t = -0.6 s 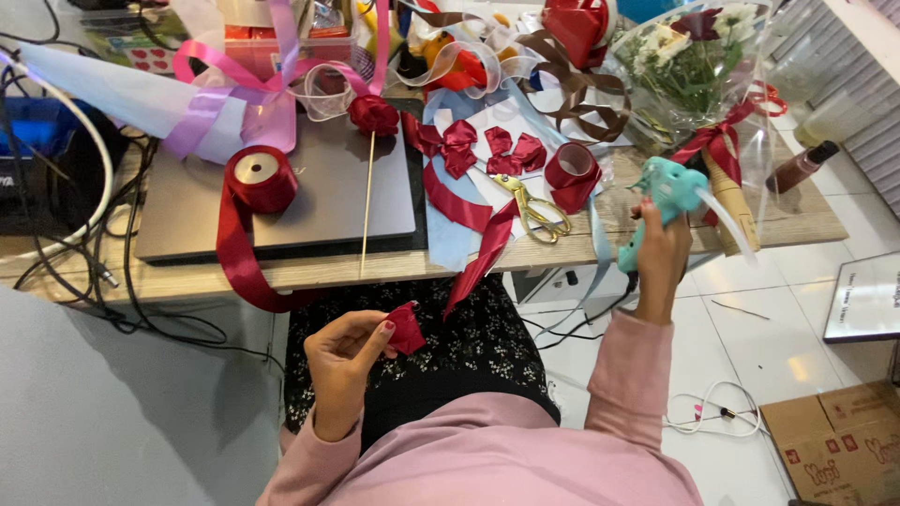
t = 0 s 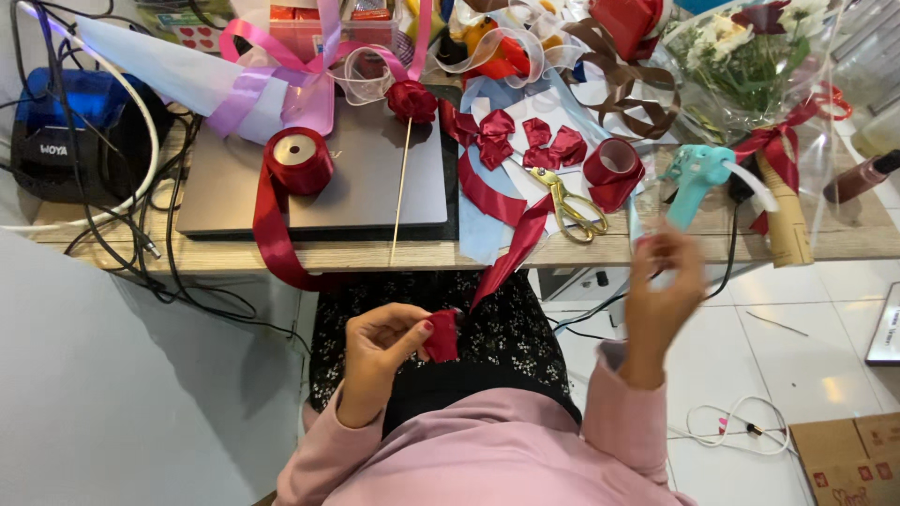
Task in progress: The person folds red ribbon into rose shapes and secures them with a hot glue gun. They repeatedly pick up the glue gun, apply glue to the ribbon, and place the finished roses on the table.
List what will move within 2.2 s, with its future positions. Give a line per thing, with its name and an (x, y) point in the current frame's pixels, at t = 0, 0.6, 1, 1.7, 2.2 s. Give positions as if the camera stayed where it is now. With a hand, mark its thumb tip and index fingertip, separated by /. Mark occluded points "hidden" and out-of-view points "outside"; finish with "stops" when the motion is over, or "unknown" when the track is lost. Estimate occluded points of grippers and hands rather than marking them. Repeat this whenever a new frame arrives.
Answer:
folded red ribbon rose piece: (440, 336) (455, 361) stops
left hand: (431, 326)/(431, 323) (454, 345)/(455, 339) stops
right hand: (637, 245)/(648, 228) (458, 348)/(456, 342) (465, 336)/(465, 326) (466, 339)/(466, 326) (462, 343)/(460, 321)

